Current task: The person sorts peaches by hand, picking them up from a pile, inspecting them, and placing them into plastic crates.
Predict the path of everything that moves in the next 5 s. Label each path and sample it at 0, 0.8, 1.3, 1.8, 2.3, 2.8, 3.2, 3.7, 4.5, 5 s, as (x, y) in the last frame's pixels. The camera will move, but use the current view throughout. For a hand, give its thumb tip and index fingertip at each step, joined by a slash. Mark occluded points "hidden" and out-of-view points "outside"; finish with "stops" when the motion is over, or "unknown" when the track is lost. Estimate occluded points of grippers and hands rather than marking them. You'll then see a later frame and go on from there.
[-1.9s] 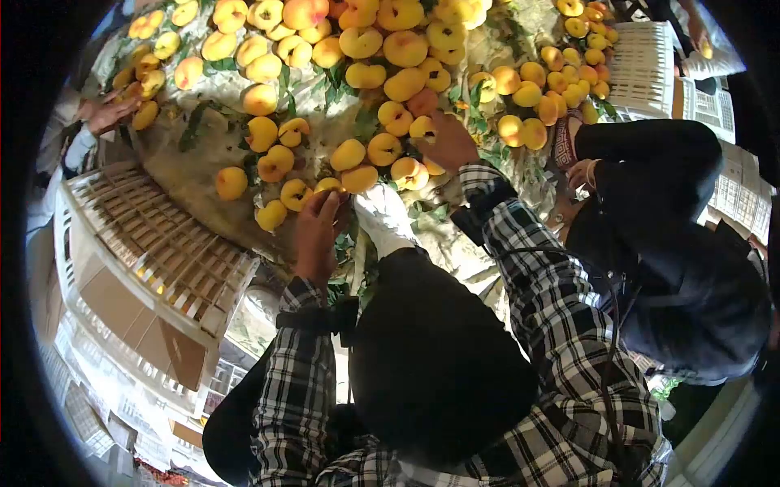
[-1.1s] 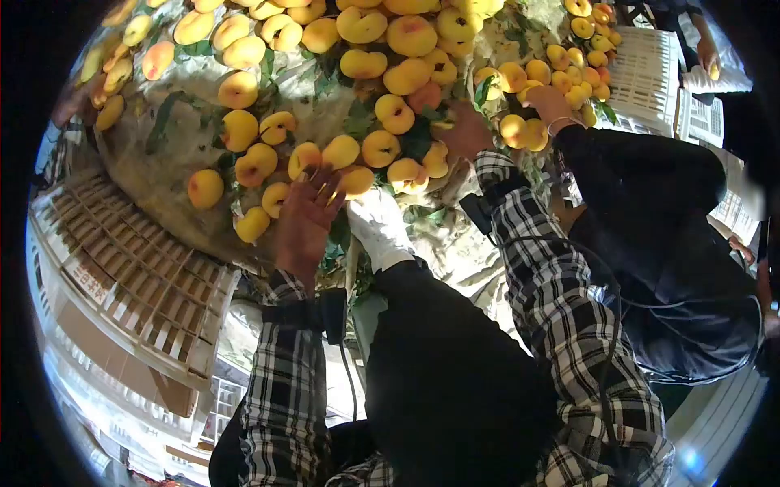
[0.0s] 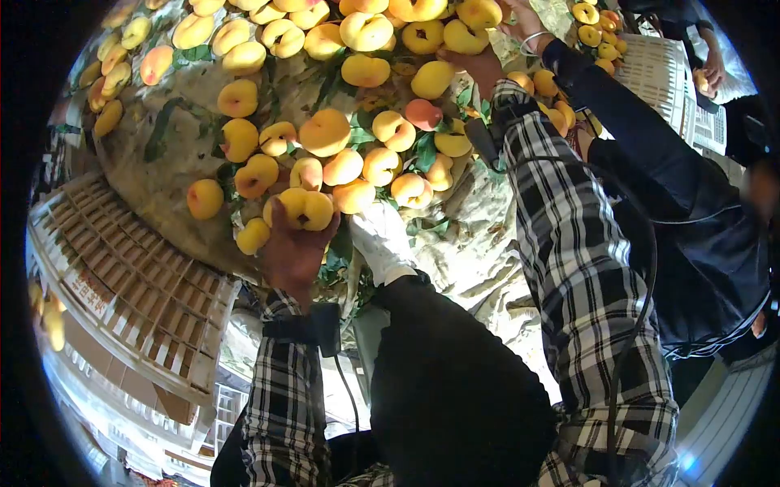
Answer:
yellow dimpled peach: (305, 209) (295, 194) (305, 207) (297, 208) (293, 209) (293, 205) (279, 204) (224, 423) (188, 452) (190, 453)
large orange-yellow peach: (466, 37) (319, 225) (319, 258) (312, 257) (309, 258) (312, 257) (312, 270) (298, 443) (199, 468) (202, 465)
golden flat peach: (423, 35) (423, 35) (423, 35) (421, 50) (468, 77) (452, 122) (435, 168) (492, 341) outside (237, 478)
pale yellow flat peach: hidden (370, 104) (370, 104) (370, 104) (370, 104) (364, 108) (395, 122) (439, 207) (192, 483) (172, 448)
left hand: (270, 202)/(298, 189) (278, 210)/(306, 185) (272, 214)/(314, 194) (263, 215)/(305, 194) (258, 217)/(301, 194) (260, 212)/(303, 189) (241, 218)/(288, 188) (190, 429)/(219, 393) (194, 473)/(180, 460) (199, 467)/(187, 457)
right hand: (454, 59)/(468, 50) (343, 212)/(332, 165) (417, 58)/(439, 34) (416, 61)/(425, 28) (483, 51)/(466, 49) (379, 121)/(360, 95) (420, 123)/(410, 129) (521, 302)/(462, 237) outside outside/(181, 459)

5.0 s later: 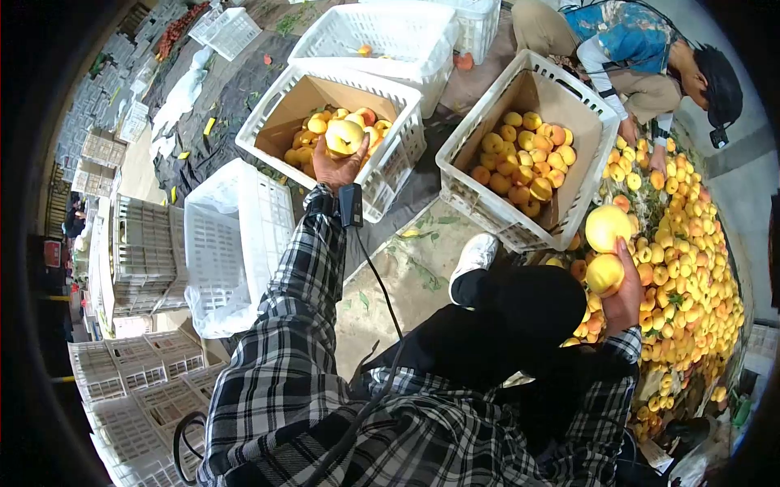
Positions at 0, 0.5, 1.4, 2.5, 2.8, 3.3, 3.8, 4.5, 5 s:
golden flat peach: (604, 274) (598, 256) (619, 220) (442, 195) (492, 232) (629, 267) (477, 204) hidden hidden
pale yellow flat peach: (608, 229) (595, 205) (557, 198) (473, 211) (414, 217) (309, 145) (429, 186) hidden hidden
yellow flat peach: hidden hidden hidden hidden hidden hidden hidden (586, 265) (604, 279)
left hand: (323, 134)/(341, 125) (569, 168)/(582, 190) (537, 171)/(578, 196) (435, 188)/(501, 188) (372, 210)/(454, 208) (308, 135)/(319, 134) (410, 195)/(456, 181) (617, 166)/(608, 174) (611, 277)/(599, 275)
right hand: (623, 242)/(613, 236) (610, 225)/(604, 216) (618, 230)/(636, 205) (591, 218)/(587, 197) (495, 266)/(505, 197) (633, 284)/(642, 251) (505, 236)/(516, 175) (586, 281)/(588, 266) (603, 283)/(612, 275)

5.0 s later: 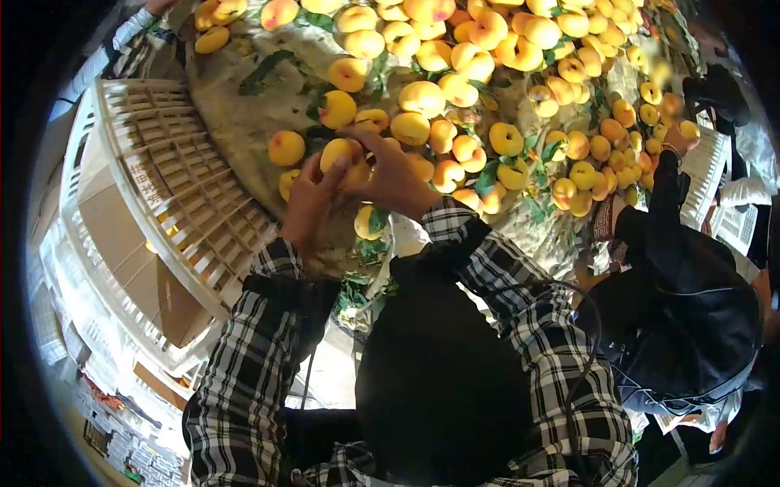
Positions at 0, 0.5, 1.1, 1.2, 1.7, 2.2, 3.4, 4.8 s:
yellow flat peach: (344, 161) (379, 165) (414, 125) hidden hidden hidden hidden hidden
large yellow flat peach: (422, 99) (422, 99) (446, 77) (400, 119) (375, 151) (356, 159) (370, 145) hidden
large golden flat peach: hidden (521, 51) (521, 51) (521, 51) (478, 80) (435, 125) (427, 129) (392, 141)
left hand: (342, 156)/(341, 154) (358, 153)/(379, 153) (360, 132)/(354, 126) (356, 120)/(373, 118) (357, 135)/(378, 126) (356, 156)/(389, 166) (358, 143)/(376, 128) (92, 224)/(98, 201)
right hand: (340, 186)/(349, 132) (388, 153)/(393, 127) (434, 93)/(461, 66) (418, 128)/(439, 84) (485, 89)/(487, 80) (454, 118)/(403, 116) (439, 129)/(429, 119) (405, 143)/(398, 127)

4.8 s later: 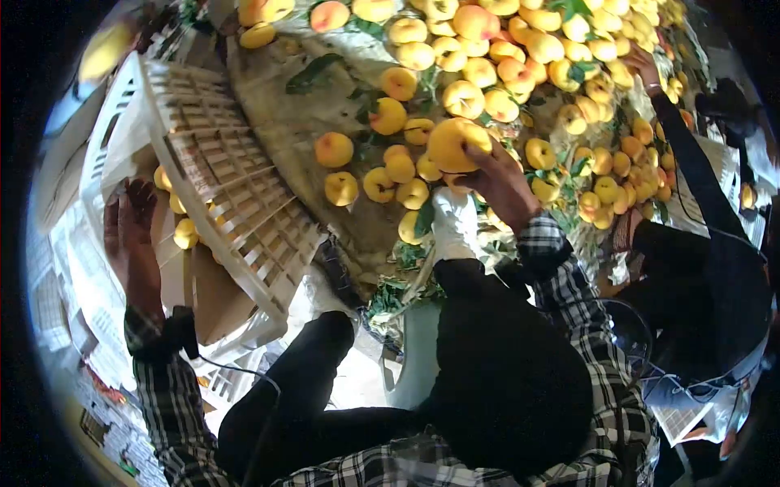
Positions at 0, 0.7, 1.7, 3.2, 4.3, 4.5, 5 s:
large golden flat peach: (459, 145) (455, 163) (392, 107) hidden (191, 441) (194, 433) hidden
orange dimpled peach: (463, 100) (463, 100) (401, 152) (143, 345) (201, 411) (203, 407) hidden
yellow peach: hidden (508, 99) (454, 90) (60, 319) hidden hidden hidden
left hand: (122, 202)/(131, 179) (450, 172)/(438, 160) (354, 112)/(392, 114) unknown
right hand: (473, 147)/(460, 133) (512, 93)/(537, 82) (473, 84)/(457, 83) (544, 186)/(573, 161) (626, 299)/(644, 255) (617, 306)/(633, 259) (643, 288)/(615, 247)

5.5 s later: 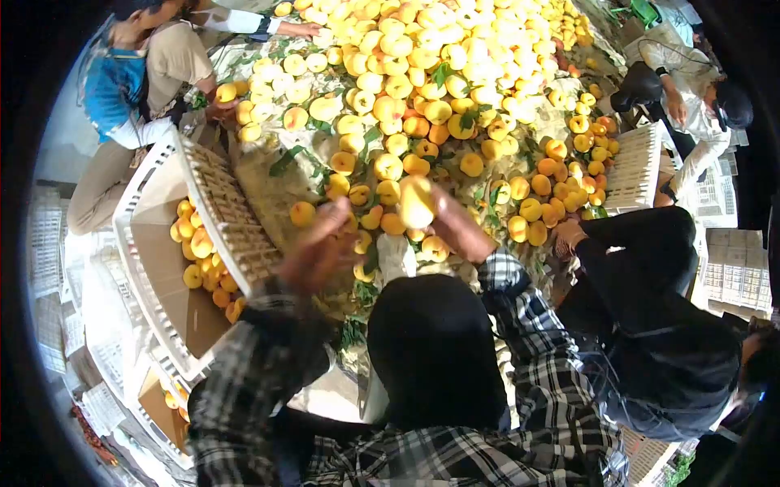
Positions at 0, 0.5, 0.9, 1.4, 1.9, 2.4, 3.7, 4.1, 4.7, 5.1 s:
yellow peach with dark stem pit: (416, 201) (352, 225) (339, 218) (339, 217) (343, 211) (344, 204) (329, 199) (325, 201) (329, 205) (235, 213)
orange blushed peach: hidden (389, 110) (369, 149) (364, 163) stops
orange-yellow peach: hidden hidden hidden hidden hidden (405, 96) (352, 199) (346, 204) (351, 203) (265, 209)
golden peach: hidden hidden hidden hidden hidden hidden hidden (373, 120) (346, 224) (259, 251)
left hand: (341, 207)/(358, 209) (347, 212)/(354, 213) (323, 206)/(340, 207) (320, 207)/(338, 209) (340, 204)/(346, 203) (341, 200)/(345, 199) (316, 199)/(337, 189) (311, 200)/(334, 192) (316, 206)/(343, 195) (218, 222)/(248, 203)
right hand: (440, 197)/(416, 186) (382, 121)/(401, 106) (366, 128)/(379, 120) (375, 125)/(391, 116) (400, 92)/(417, 88) (413, 94)/(421, 84) (359, 176)/(355, 155) (376, 134)/(366, 112) (338, 235)/(332, 199) (391, 202)/(381, 196)

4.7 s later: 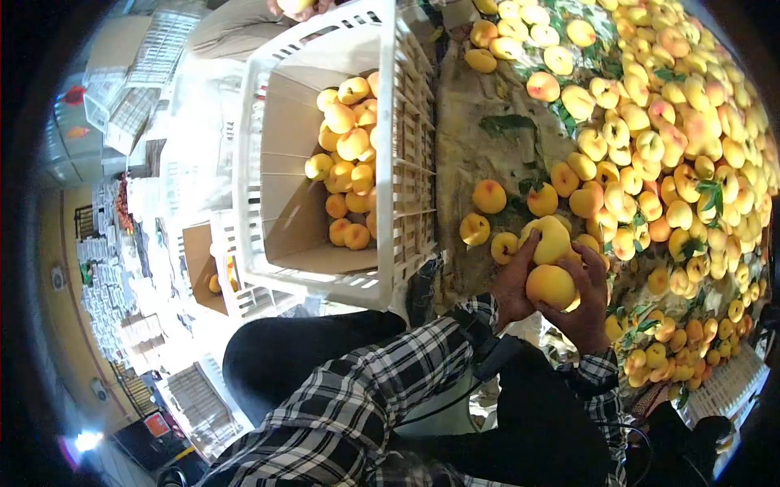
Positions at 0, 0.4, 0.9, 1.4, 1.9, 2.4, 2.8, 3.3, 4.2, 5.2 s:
yellow peach with dark stem pit: (545, 240) (461, 216) (305, 200) hidden hidden hidden hidden hidden hidden hidden
orange-yellow peach: (568, 261) (510, 247) (336, 204) hidden hidden hidden hidden hidden hidden hidden
golden peach: (551, 287) (461, 300) (325, 219) hidden hidden hidden hidden hidden hidden hidden
red-blushed peach: hidden hidden hidden (591, 199) (570, 218) (563, 236) (585, 238) (585, 246) (613, 368) outside
round yellow peach: hidden hidden hidden hidden (544, 142) (544, 142) (544, 142) (548, 150) (627, 439) hidden
left hand: (532, 230)/(565, 240) (427, 215)/(487, 210) (274, 205)/(297, 202) (531, 270)/(534, 263) (530, 236)/(533, 235) (567, 205)/(560, 199) (594, 201)/(586, 196) (559, 145)/(540, 130) (637, 467)/(671, 386) outside
right hand: (538, 300)/(565, 256) (609, 312)/(599, 283) (575, 299)/(578, 286) (590, 205)/(595, 180) (591, 213)/(570, 207) (582, 234)/(571, 221) (601, 239)/(595, 226) (584, 246)/(595, 234) (628, 370)/(628, 356) outside

